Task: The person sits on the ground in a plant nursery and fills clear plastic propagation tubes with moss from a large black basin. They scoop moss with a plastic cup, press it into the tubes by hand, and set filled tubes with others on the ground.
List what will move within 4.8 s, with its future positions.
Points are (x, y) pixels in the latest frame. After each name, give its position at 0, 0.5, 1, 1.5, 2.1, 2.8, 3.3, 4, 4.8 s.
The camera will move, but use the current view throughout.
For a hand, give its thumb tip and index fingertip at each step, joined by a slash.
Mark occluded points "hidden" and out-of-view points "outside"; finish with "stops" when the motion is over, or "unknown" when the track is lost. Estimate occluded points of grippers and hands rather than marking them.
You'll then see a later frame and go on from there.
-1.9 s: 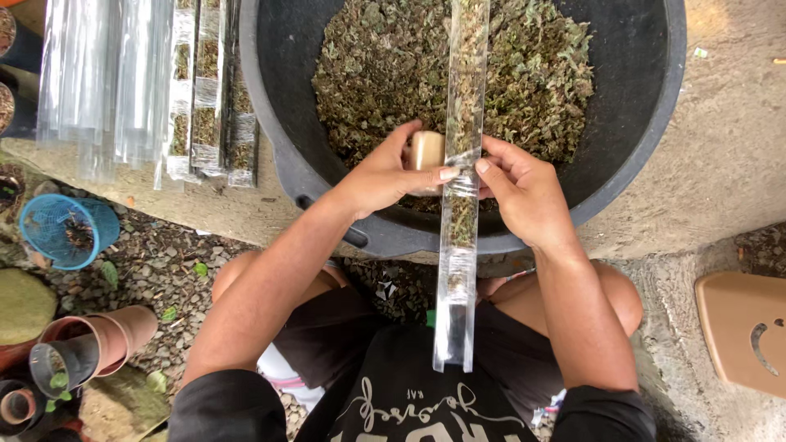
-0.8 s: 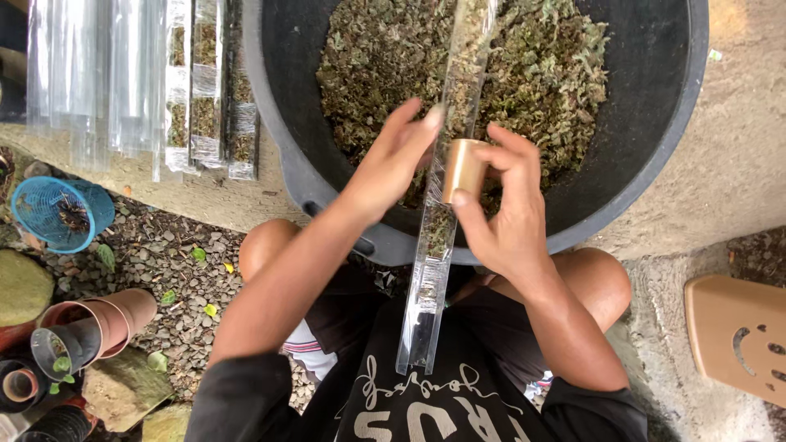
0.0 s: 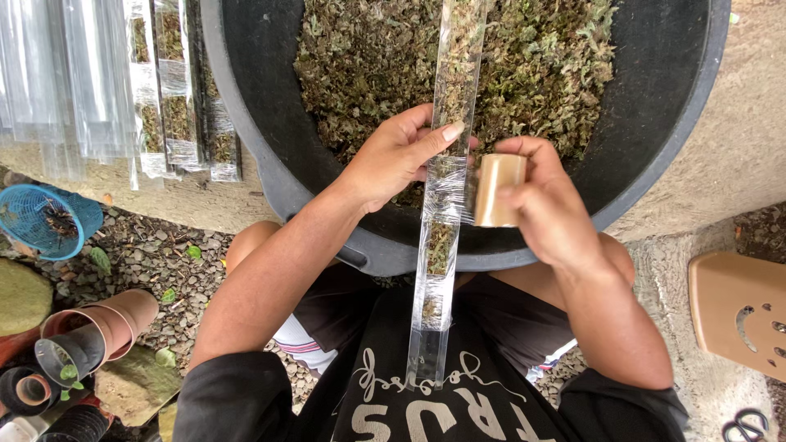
clear plastic tube filled with moss: (450, 166) (448, 166) (446, 161) (441, 161) (434, 164) (433, 168) (442, 168) (443, 180) (447, 170)
roll of clear film on a cardboard core: (500, 190) (495, 188) (496, 187) (506, 183) (679, 161) hidden hidden hidden hidden
left hand: (452, 127)/(464, 128) (451, 128)/(462, 128) (474, 175)/(466, 152) (469, 181)/(462, 146) (462, 176)/(450, 154) (464, 156)/(455, 145) (435, 115)/(450, 144) (432, 160)/(445, 161) (435, 167)/(447, 169)
right hand: (506, 190)/(501, 151) (474, 184)/(483, 151) (478, 184)/(482, 151) (486, 171)/(493, 150) (668, 158)/(682, 139) (467, 261)/(528, 195) (419, 226)/(484, 150) (453, 191)/(447, 159) (462, 166)/(451, 159)

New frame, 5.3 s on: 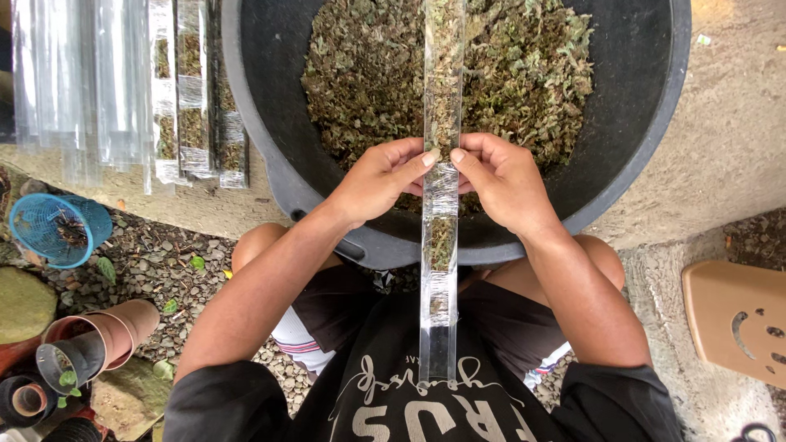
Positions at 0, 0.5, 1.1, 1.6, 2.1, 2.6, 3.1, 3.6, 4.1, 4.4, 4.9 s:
clear plastic tube filled with moss: (441, 172) (439, 196) (442, 178) (442, 178) (442, 178) (442, 178) (442, 178) (442, 178) (442, 178) (441, 163) (440, 169)
roll of clear film on a cardboard core: hidden hidden (656, 174) (544, 295) (528, 300) (513, 268) (473, 65) (497, 59) (488, 75) stops
left hand: (431, 155)/(447, 150) (442, 180)/(448, 158) (393, 148)/(371, 104) (495, 306)/(504, 228) (492, 297)/(493, 283) (467, 245)/(465, 235) (417, 39)/(418, 41) (409, 50)/(408, 59) (420, 70)/(423, 81) (431, 80)/(444, 87) (419, 77)/(426, 76)
right hand: (455, 152)/(446, 140) (637, 192)/(659, 178) (633, 179)/(649, 175) (547, 321)/(582, 299) (508, 311)/(534, 265) (520, 272)/(515, 199) (481, 41)/(464, 13) (488, 60)/(483, 29) (482, 69)/(473, 51) stops

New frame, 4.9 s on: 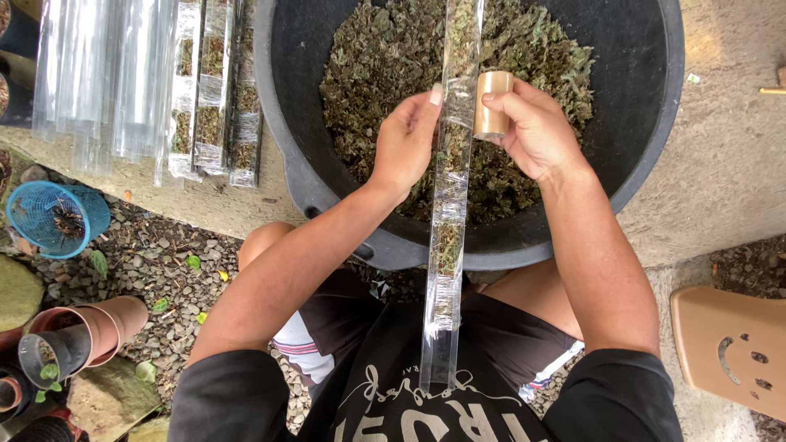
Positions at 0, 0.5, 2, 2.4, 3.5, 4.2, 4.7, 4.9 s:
roll of clear film on a cardboard core: (494, 104) (492, 106) (489, 104) (478, 105) (429, 90) (468, 84) (490, 95) (495, 101)
left hand: (431, 99)/(436, 98) (423, 91)/(438, 113) (445, 100)/(451, 101) (445, 98)/(450, 97) (460, 112)/(414, 65) (422, 81)/(427, 63) (442, 83)/(452, 83) (451, 76)/(460, 83)
right hand: (490, 95)/(478, 78) (490, 95)/(480, 79) (495, 93)/(481, 82) (488, 94)/(466, 94) (469, 114)/(482, 89) (479, 85)/(494, 57) (472, 94)/(505, 63) (486, 97)/(508, 73)

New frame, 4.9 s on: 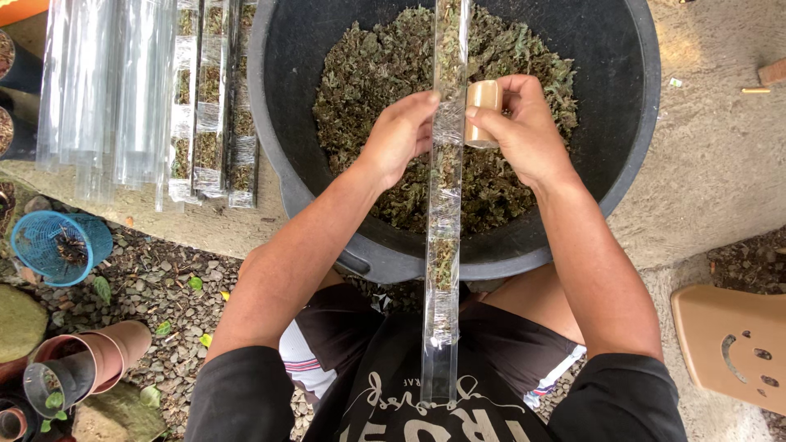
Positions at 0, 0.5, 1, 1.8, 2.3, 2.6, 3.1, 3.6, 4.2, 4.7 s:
clear plastic tube filled with moss: (446, 190) (444, 191) (446, 190) (449, 192) (437, 192) (436, 188) (443, 186) (443, 185) (444, 144) (444, 144)
roll of clear film on a cardboard core: (483, 113) (490, 113) (483, 118) (503, 123) (505, 166) (475, 156) (481, 179) (491, 182) (517, 240) (520, 243)
left hand: (438, 92)/(448, 97) (467, 74)/(465, 86) (474, 87)/(462, 91) (475, 121)/(470, 108) (461, 114)/(455, 99) (457, 87)/(457, 91) (465, 82)/(456, 91) (458, 73)/(437, 81) (477, 250)/(485, 230) (475, 236)/(478, 218)
right hand: (473, 109)/(493, 86) (482, 108)/(498, 87) (478, 111)/(489, 91) (489, 118)/(497, 95) (486, 167)/(504, 109) (459, 166)/(500, 67) (464, 179)/(489, 99) (483, 182)/(506, 104) (495, 230)/(517, 186) (543, 204)/(517, 172)

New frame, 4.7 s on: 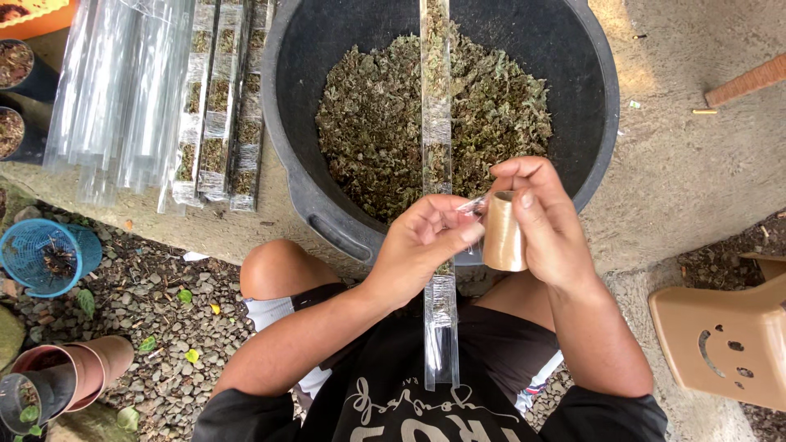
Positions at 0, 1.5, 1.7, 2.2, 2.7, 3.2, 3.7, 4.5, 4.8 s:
clear plastic tube filled with moss: (437, 182) (437, 182) (437, 182) (437, 182) (436, 147) stops
roll of clear film on a cardboard core: (505, 231) (463, 50) (461, 54) (459, 54) (458, 61) (431, 59) (403, 56) (442, 50) (450, 52)
left hand: (465, 229)/(467, 213) (409, 47)/(408, 52) (417, 47)/(417, 55) (397, 64)/(384, 46) (423, 53)/(432, 65) (420, 50)/(438, 70) (428, 53)/(411, 58) (404, 37)/(417, 44) (414, 48)/(440, 65)
right hand: (523, 193)/(500, 171) (459, 39)/(452, 39) (461, 39)/(451, 44) (458, 40)/(450, 46) (462, 45)/(453, 50) (449, 57)/(431, 69) (448, 55)/(440, 55) (447, 36)/(448, 42) (455, 38)/(457, 22)

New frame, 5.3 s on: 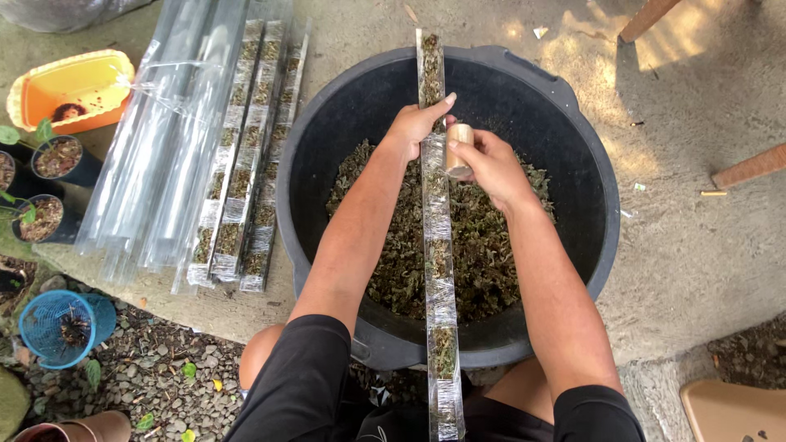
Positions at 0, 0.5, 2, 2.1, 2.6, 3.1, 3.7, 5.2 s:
clear plastic tube filled with moss: (437, 239) (439, 241) (440, 244) (442, 247) (436, 246) (436, 245) (431, 241) (455, 274)
roll of clear film on a cardboard core: (458, 150) (469, 150) (477, 161) (488, 151) (490, 177) (462, 192) (500, 206) (600, 292)
left hand: (455, 93)/(452, 106) (462, 107)/(454, 119) (452, 153)/(439, 138) (453, 155)/(442, 141) (455, 152)/(437, 138) (437, 118)/(436, 130) (437, 145)/(399, 147) (405, 248)/(446, 242)
right hand: (454, 142)/(457, 136) (469, 141)/(461, 138) (463, 155)/(474, 140) (474, 152)/(491, 138) (473, 166)/(485, 127) (453, 182)/(457, 143) (486, 194)/(483, 161) (643, 405)/(559, 379)

